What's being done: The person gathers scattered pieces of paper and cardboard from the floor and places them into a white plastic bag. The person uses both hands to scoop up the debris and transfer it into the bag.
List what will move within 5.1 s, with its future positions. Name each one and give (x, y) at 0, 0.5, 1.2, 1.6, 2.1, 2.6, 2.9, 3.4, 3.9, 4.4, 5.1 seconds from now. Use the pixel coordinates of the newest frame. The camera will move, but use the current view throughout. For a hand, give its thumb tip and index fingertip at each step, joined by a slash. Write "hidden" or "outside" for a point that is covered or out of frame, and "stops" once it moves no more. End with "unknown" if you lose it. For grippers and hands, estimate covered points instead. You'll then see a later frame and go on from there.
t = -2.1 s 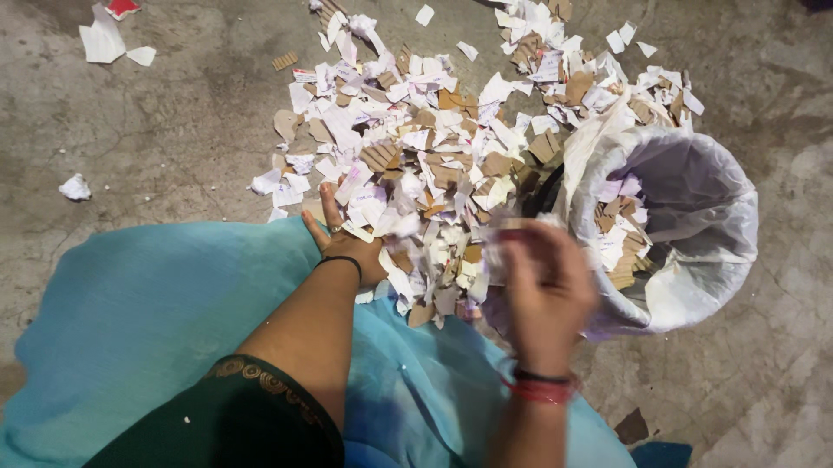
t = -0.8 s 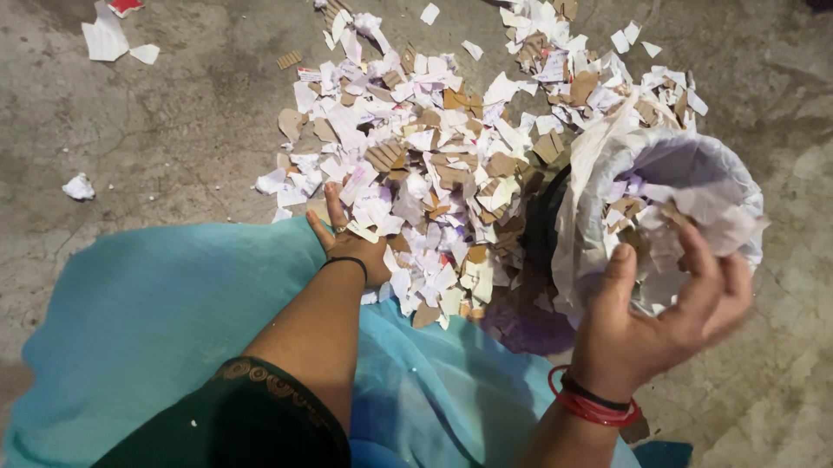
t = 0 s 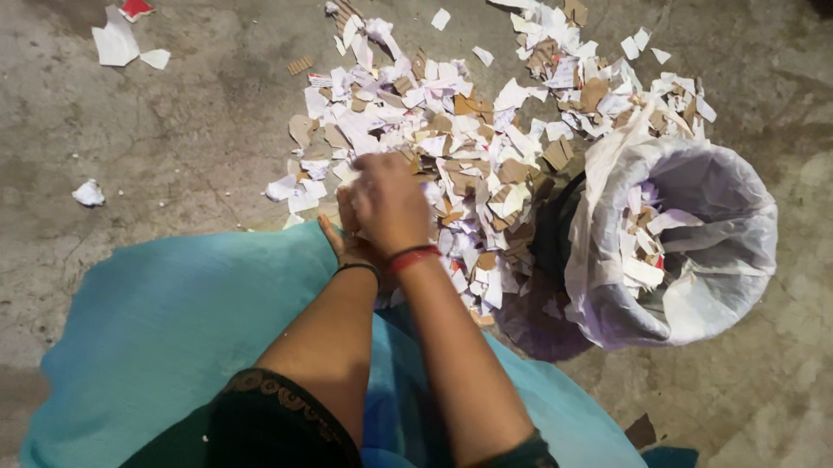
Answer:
handful of paper and cardboard scraps: hidden (496, 229) (490, 219) (464, 181) (504, 219) (638, 246) hidden hidden hidden hidden hidden
handful of paper and cardboard scraps: hidden hidden hidden hidden hidden hidden (444, 227) (534, 215) (644, 252) hidden hidden
handful of paper and cardboard scraps: hidden hidden hidden hidden hidden hidden hidden hidden hidden (472, 206) (676, 234)
left hand: (389, 234)/(379, 195) (392, 268)/(394, 229) (393, 273)/(393, 226) (392, 272)/(391, 230) (389, 271)/(391, 219) (391, 270)/(389, 222) (396, 262)/(388, 207) (392, 267)/(390, 215) stops
right hand: (359, 188)/(358, 168) (510, 227)/(500, 217) (502, 222)/(499, 210) (443, 216)/(462, 175) (518, 228)/(519, 215) (479, 249)/(509, 214) (428, 258)/(441, 223) (516, 237)/(527, 225) (478, 214)/(487, 180) (484, 223)/(475, 194) (568, 231)/(601, 211)

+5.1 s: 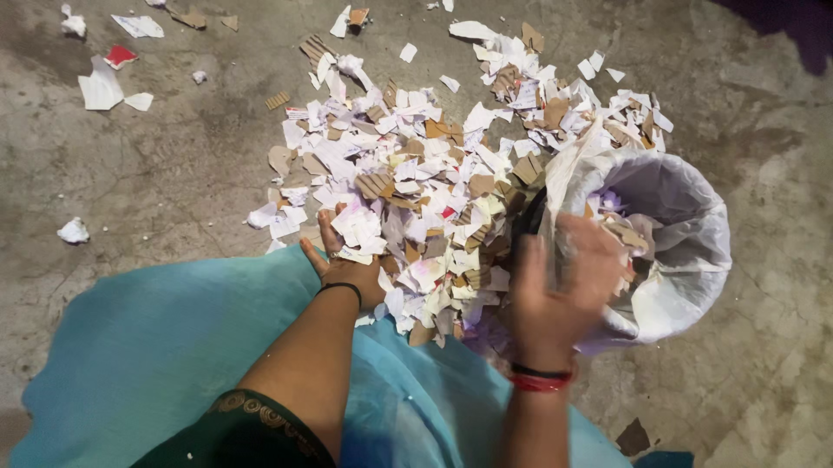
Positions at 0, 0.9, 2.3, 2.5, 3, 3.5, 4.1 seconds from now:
handful of paper and cardboard scraps: hidden hidden (446, 253) (447, 254) (466, 257) (463, 255) (628, 252)
right hand: (533, 242)/(558, 221) (563, 239)/(573, 228) (449, 259)/(446, 245) (452, 262)/(446, 246) (463, 256)/(469, 251) (454, 256)/(462, 248) (631, 253)/(652, 227)

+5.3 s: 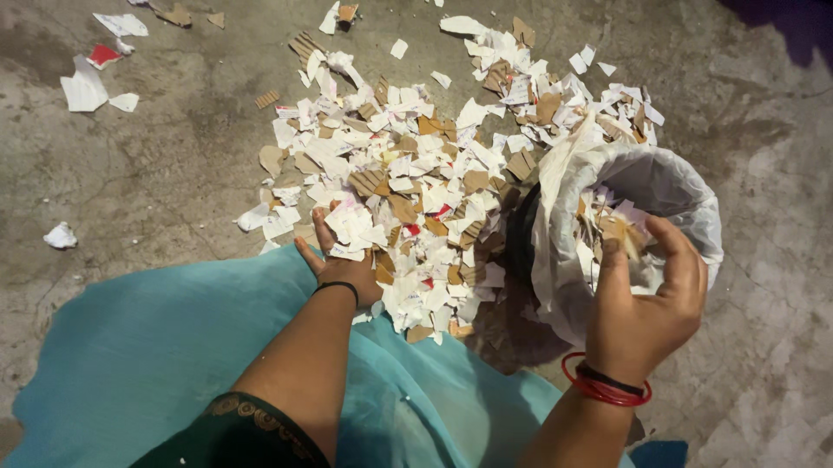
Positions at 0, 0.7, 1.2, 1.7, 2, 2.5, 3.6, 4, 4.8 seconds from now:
handful of paper and cardboard scraps: hidden (447, 175) (450, 201) (439, 221) (438, 224) (623, 231) (612, 226) hidden hidden
handful of paper and cardboard scraps: hidden hidden hidden hidden hidden hidden (509, 220) (604, 227) hidden
left hand: (375, 289)/(371, 242) (378, 287)/(372, 232) (373, 284)/(371, 245) (374, 285)/(370, 243) (374, 283)/(371, 236) (374, 284)/(373, 237) (375, 283)/(374, 239) (374, 283)/(372, 239) (382, 254)/(379, 224)
right hand: (614, 244)/(646, 227) (398, 215)/(426, 169) (452, 222)/(460, 193) (420, 234)/(441, 192) (436, 229)/(434, 217) (622, 236)/(649, 221) (543, 232)/(538, 217) (481, 267)/(492, 250) (448, 265)/(450, 246)

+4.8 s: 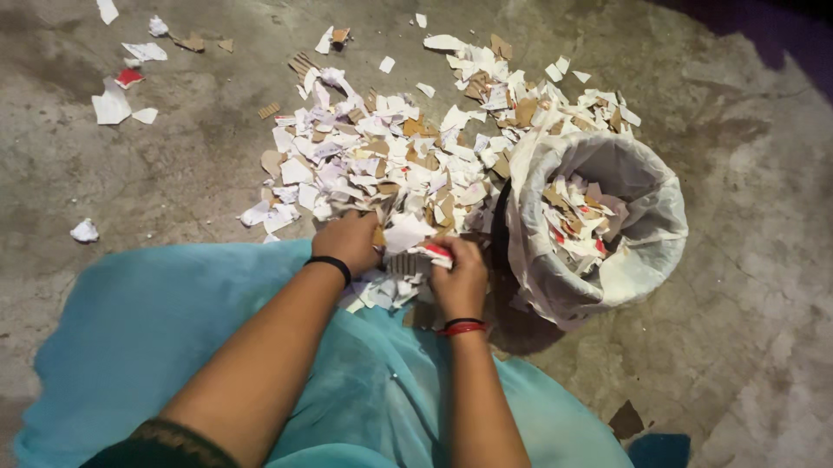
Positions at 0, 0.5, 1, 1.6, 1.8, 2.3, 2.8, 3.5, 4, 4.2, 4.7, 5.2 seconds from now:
handful of paper and cardboard scraps: (410, 243) (410, 240) (456, 228) (570, 216) (570, 216) hidden hidden hidden hidden hidden hidden hidden
handful of paper and cardboard scraps: hidden hidden hidden hidden hidden hidden hidden (408, 246) (612, 212) (573, 217) (579, 219) hidden
handful of paper and cardboard scraps: hidden hidden hidden hidden hidden hidden hidden hidden hidden hidden (395, 217) (562, 198)
left hand: (374, 251)/(372, 224) (391, 247)/(391, 191) (386, 232)/(371, 180) (386, 290)/(339, 203) (386, 288)/(339, 201) (383, 292)/(338, 203) (385, 294)/(340, 205) (378, 288)/(342, 207) stops
right hand: (435, 259)/(437, 242) (421, 266)/(447, 224) (478, 243)/(470, 220) (426, 263)/(448, 215) (391, 279)/(405, 224) (400, 263)/(395, 250) (531, 232)/(552, 223) (391, 256)/(393, 248) (575, 228)/(590, 223) (542, 224)/(568, 207) (390, 234)/(389, 219) (554, 211)/(558, 198)

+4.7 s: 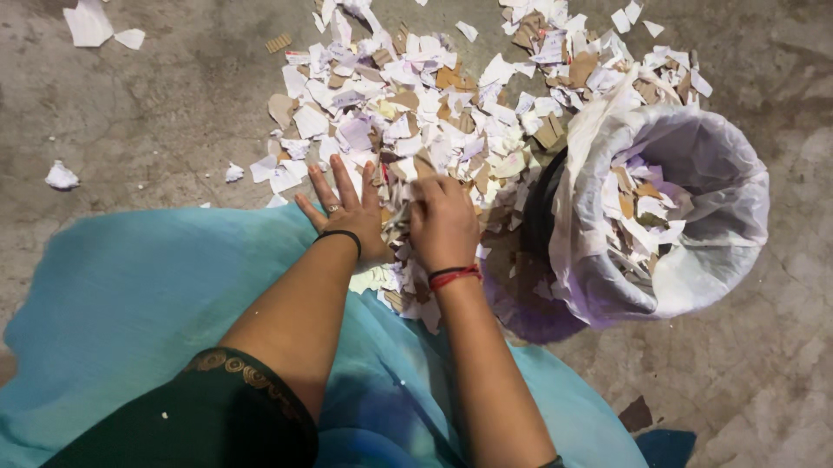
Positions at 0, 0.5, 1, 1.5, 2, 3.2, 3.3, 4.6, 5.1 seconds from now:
handful of paper and cardboard scraps: (419, 182) (627, 186) (639, 214) (639, 214) (639, 214) hidden hidden hidden hidden
handful of paper and cardboard scraps: hidden hidden hidden (434, 259) (430, 230) (447, 253) (435, 254) (677, 235) hidden
left hand: (391, 260)/(364, 164) (395, 264)/(362, 164) (395, 266)/(362, 164) (386, 257)/(362, 161) (403, 237)/(420, 151) (383, 278)/(408, 226) (382, 274)/(398, 217) (390, 252)/(405, 235) (384, 233)/(393, 229)
right hand: (416, 204)/(417, 188) (638, 211)/(650, 198) (416, 290)/(461, 220) (445, 268)/(453, 237) (423, 264)/(480, 197) (449, 266)/(489, 222) (433, 263)/(466, 218) (603, 275)/(630, 268) (414, 303)/(426, 262)

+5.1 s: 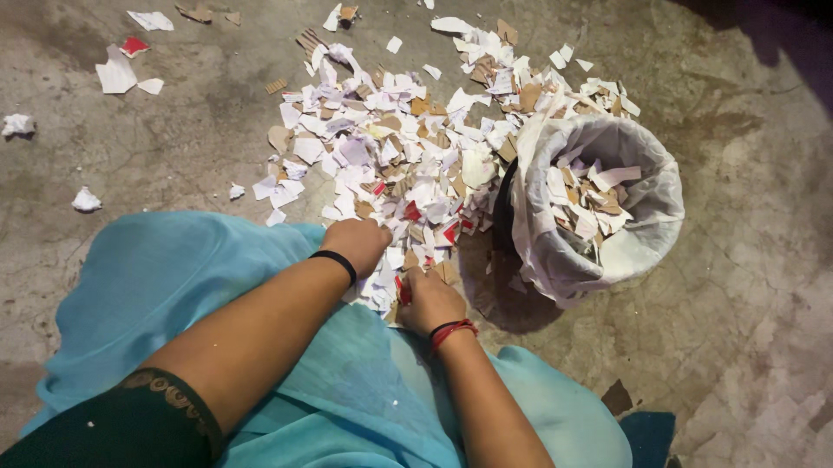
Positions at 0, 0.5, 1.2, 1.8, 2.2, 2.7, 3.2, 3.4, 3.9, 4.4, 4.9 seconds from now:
handful of paper and cardboard scraps: (401, 266) (405, 256) (470, 212) (585, 203) (585, 203) (585, 203) hidden hidden hidden hidden hidden
handful of paper and cardboard scraps: hidden hidden hidden hidden (375, 228) (389, 197) (404, 206) (462, 179) (574, 207) (587, 223) (587, 223)
handful of paper and cardboard scraps: hidden hidden hidden hidden hidden hidden hidden hidden hidden (409, 177) (410, 194)
left hand: (371, 246)/(379, 244) (376, 278)/(399, 237) (443, 225)/(436, 216) (396, 195)/(403, 152) (349, 225)/(351, 192) (363, 214)/(388, 144) (375, 197)/(393, 187) (435, 183)/(438, 153) (537, 214)/(565, 154) (390, 209)/(389, 136) (397, 198)/(403, 189)
right hand: (402, 308)/(410, 270) (400, 282)/(422, 231) (501, 241)/(503, 223) (419, 252)/(432, 226) (378, 281)/(375, 263) (386, 221)/(408, 164) (424, 208)/(424, 193) (513, 198)/(515, 175) (624, 226)/(660, 219) (407, 214)/(446, 159) (423, 206)/(423, 191)

